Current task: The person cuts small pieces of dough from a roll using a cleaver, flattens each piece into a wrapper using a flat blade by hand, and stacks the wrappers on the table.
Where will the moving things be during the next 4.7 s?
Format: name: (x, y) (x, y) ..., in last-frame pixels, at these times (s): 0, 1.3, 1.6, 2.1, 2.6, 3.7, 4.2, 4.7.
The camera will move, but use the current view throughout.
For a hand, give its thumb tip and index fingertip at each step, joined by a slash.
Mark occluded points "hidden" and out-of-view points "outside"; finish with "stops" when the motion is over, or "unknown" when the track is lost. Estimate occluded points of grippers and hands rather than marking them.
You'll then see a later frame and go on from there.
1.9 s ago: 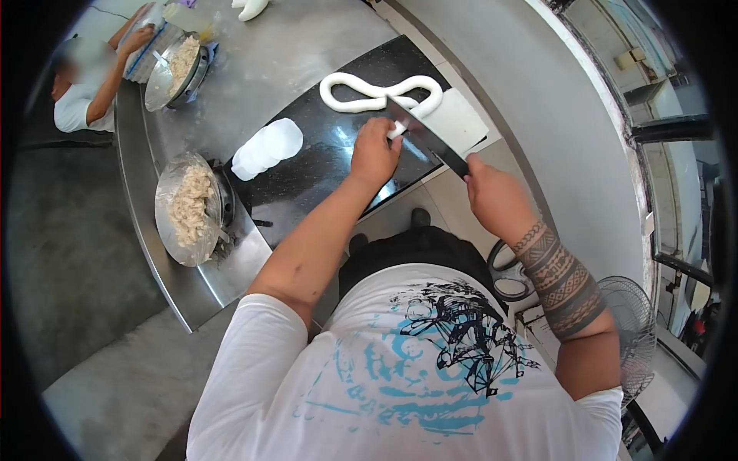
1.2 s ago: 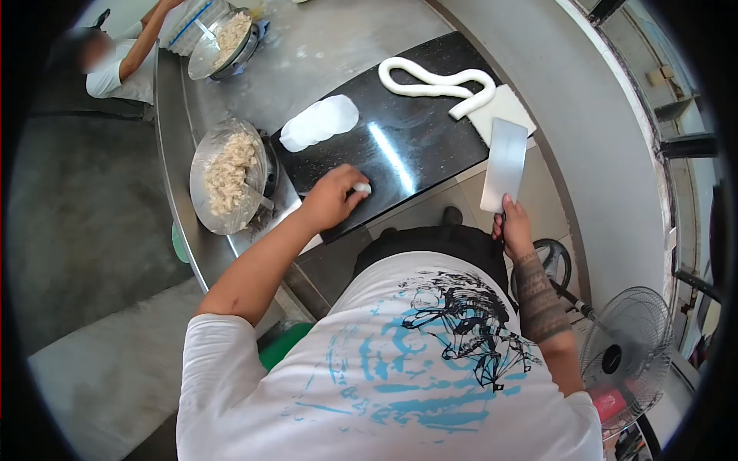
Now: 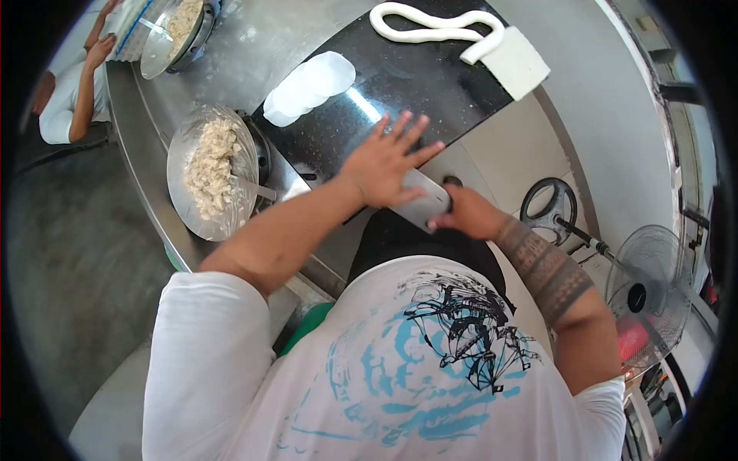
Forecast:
steel cleaver with black handle: (417, 198) (449, 162) (417, 178) (420, 151) (457, 138) (385, 180) (433, 146) (528, 96)
white dough piece / wrapper: hidden (384, 165) (384, 165) (384, 165) (384, 165) (361, 175) (337, 66) (344, 62)
left hand: (422, 192)/(441, 145) (455, 148)/(484, 107) (426, 163)/(457, 122) (427, 135)/(458, 94) (470, 111)/(491, 81) (361, 160)/(360, 134) (318, 67)/(310, 47) (440, 71)/(425, 54)
right hand: (434, 226)/(436, 201) (451, 189)/(465, 170) (427, 203)/(440, 179) (426, 179)/(442, 164) (462, 163)/(476, 151) (394, 215)/(414, 199) (457, 187)/(470, 175) (541, 145)/(541, 140)

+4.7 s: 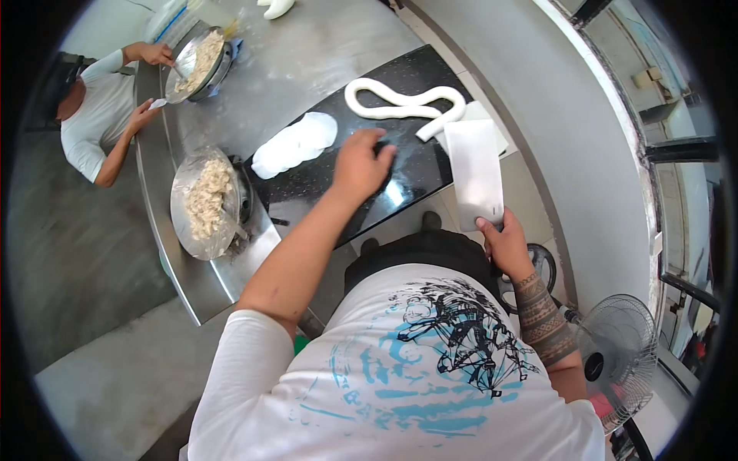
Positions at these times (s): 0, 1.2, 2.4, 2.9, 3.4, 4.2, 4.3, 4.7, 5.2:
steel cleaver with black handle: (475, 173) (387, 183) (395, 249) (357, 264) (352, 261) (367, 204) (353, 234) (380, 208) (389, 213)
long white dough roll: (404, 108) (398, 113) (351, 152) stops
white dough piece / wrapper: hidden (357, 194) hidden hidden hidden (300, 240) (300, 240) (300, 240) (303, 232)
left hand: (391, 149)/(381, 133) (370, 195)/(362, 184) (345, 223)/(340, 174) (358, 252)/(373, 215) (352, 257)/(370, 219) (365, 196)/(382, 159) (356, 224)/(379, 189) (378, 190)/(391, 150) (316, 207)/(320, 195)
right hand: (479, 220)/(484, 215) (429, 208)/(433, 203) (394, 294)/(410, 287) (359, 287)/(370, 266) (355, 286)/(372, 261) (370, 237)/(389, 215) (355, 261)/(372, 238) (385, 234)/(402, 216) (389, 254)/(408, 244)

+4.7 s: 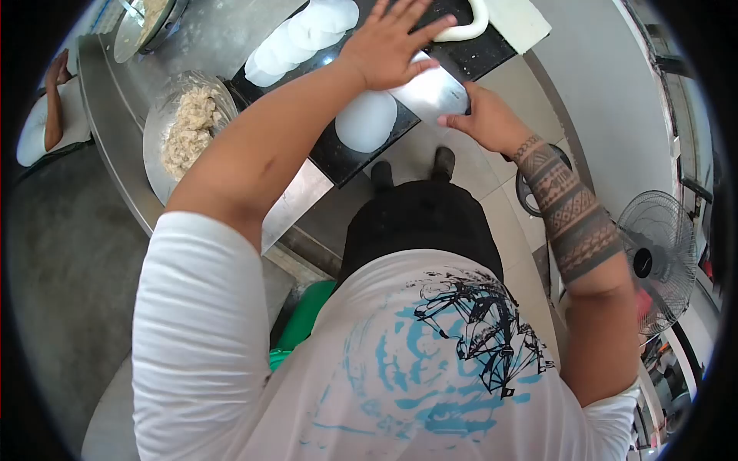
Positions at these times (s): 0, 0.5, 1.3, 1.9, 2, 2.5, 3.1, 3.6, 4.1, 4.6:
steel cleaver with black handle: (431, 91) (447, 95) (480, 86) (476, 41) (462, 41) (519, 52) (513, 168) (401, 163) (402, 106) (410, 102)
long white dough roll: (476, 12) (476, 12) (476, 12) outside outside outside stops
white dough piece / wrapper: (366, 121) (350, 125) (349, 5) (344, 9) stops
white dough piece / wrapper: hidden hidden hidden (458, 41) (455, 39) (369, 131) hidden hidden (364, 130) (364, 130)
left hand: (432, 67)/(448, 15) (349, 101)/(349, 86) (343, 11)/outside (454, 55)/(438, 42) (454, 56)/(438, 43) (371, 135)/(364, 118) (442, 145)/(451, 88) (399, 154)/(421, 105) (401, 91)/(424, 47) (415, 88)/(442, 41)
right hand: (447, 120)/(459, 99) (458, 144)/(472, 132) (503, 134)/(506, 122) (532, 99)/(530, 89) (518, 95)/(518, 89) (519, 81)/(513, 89) (508, 211)/(508, 209) (420, 191)/(420, 167) (423, 140)/(430, 114) (425, 135)/(435, 107)

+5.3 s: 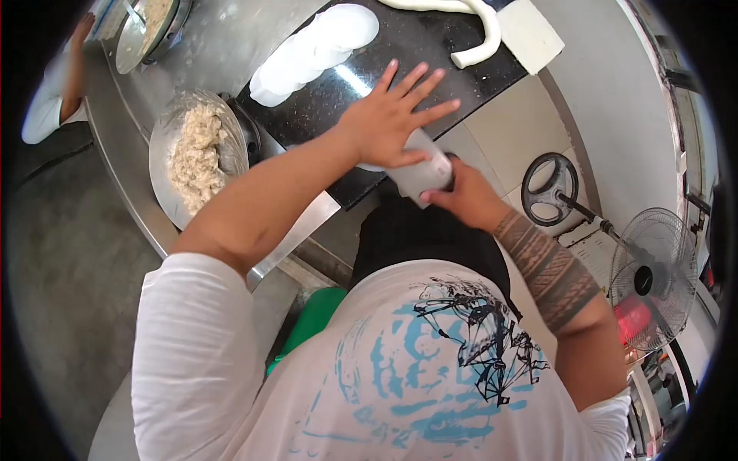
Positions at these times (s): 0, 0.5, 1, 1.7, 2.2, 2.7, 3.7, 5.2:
steel cleaver with black handle: (420, 168) (430, 166) (439, 181) (417, 146) (535, 68) (487, 50) (515, 188) (436, 131)
white dough piece / wrapper: (370, 167) (370, 167) (371, 162) (396, 31) (369, 15) stops
white dough piece / wrapper: hidden hidden hidden hidden hidden (472, 63) hidden (375, 145)
left hand: (428, 152)/(458, 106) (442, 150)/(476, 106) (404, 134)/(376, 139) (351, 16)/outside (459, 73)/(446, 47) (470, 76)/(462, 58) (440, 165)/(440, 106) (438, 117)/(468, 74)
right hand: (425, 186)/(435, 163) (439, 197)/(449, 172) (468, 220)/(478, 197) (446, 197)/(458, 177) (552, 129)/(555, 114) (540, 109)/(537, 99) (507, 232)/(508, 232) (445, 167)/(456, 140)

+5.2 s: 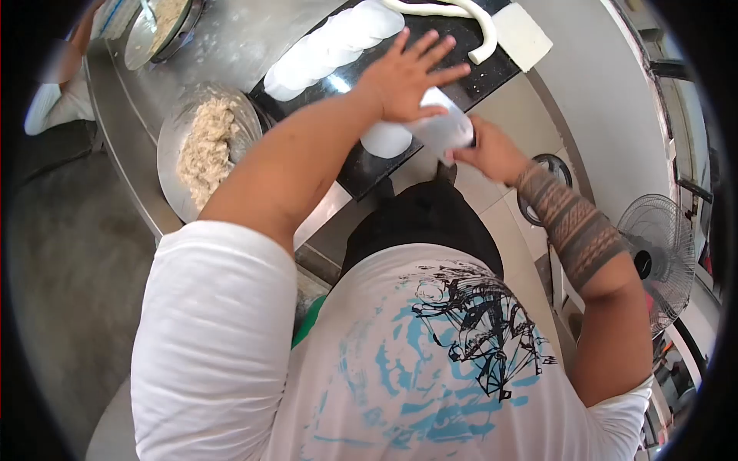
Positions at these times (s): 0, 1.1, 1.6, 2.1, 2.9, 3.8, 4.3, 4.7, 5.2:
steel cleaver with black handle: (441, 124) (448, 100) (443, 107) (441, 145) (587, 61) (516, 84) (479, 83) (534, 63) (494, 170)
long white dough roll: (464, 8) (464, 8) (464, 8) (464, 8) outside (499, 4) (497, 15) (488, 18) (488, 18)
white dough piece / wrapper: (386, 137) (386, 137) (379, 130) (438, 3) (396, 14) stops
white dough piece / wrapper: hidden hidden hidden hidden hidden hidden (451, 84) (359, 129) hidden
left hand: (443, 110)/(469, 69) (444, 56)/(438, 32) (377, 114)/(378, 103) outside outside (464, 100)/(453, 83) (458, 90)/(450, 77) (369, 134)/(363, 121) (414, 166)/(406, 124)
right hand: (450, 157)/(458, 132) (463, 138)/(472, 119) (450, 159)/(460, 150) (462, 193)/(468, 177) (586, 100)/(582, 100) (552, 129)/(554, 112) (528, 124)/(528, 115) (542, 93)/(536, 101) (493, 211)/(494, 214)

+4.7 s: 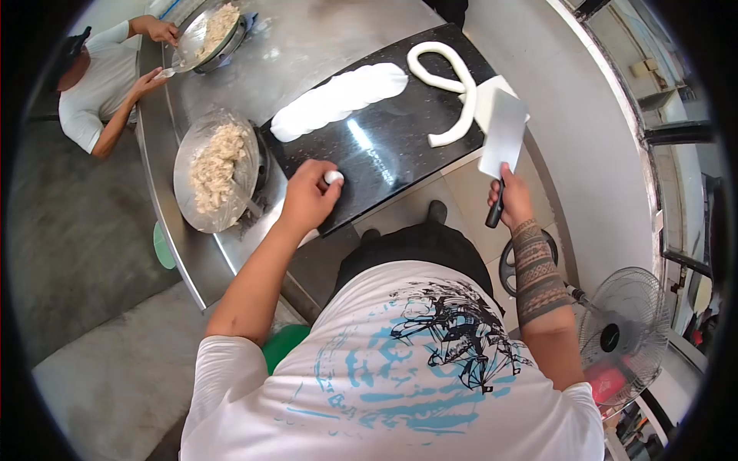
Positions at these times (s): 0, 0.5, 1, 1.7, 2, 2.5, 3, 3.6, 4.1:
steel cleaver with black handle: (504, 134) (446, 230) (424, 209) (383, 208) (376, 216) (374, 220) (382, 210) (398, 212) (393, 242)
white dough piece / wrapper: (333, 177) hidden hidden hidden hidden hidden (347, 204) (347, 204) (345, 197)
left hand: (338, 182)/(336, 171) (367, 215)/(367, 179) (382, 185)/(375, 131) (386, 184)/(401, 150) (378, 203)/(402, 168) (378, 206)/(404, 169) (384, 197)/(412, 162) (408, 194)/(435, 165) (365, 181)/(355, 176)
right hand: (507, 162)/(502, 170) (438, 267)/(441, 270) (431, 255)/(440, 244) (394, 232)/(406, 209) (383, 243)/(391, 219) (378, 244)/(392, 224) (385, 237)/(401, 216) (401, 236)/(413, 215) (417, 280)/(429, 267)

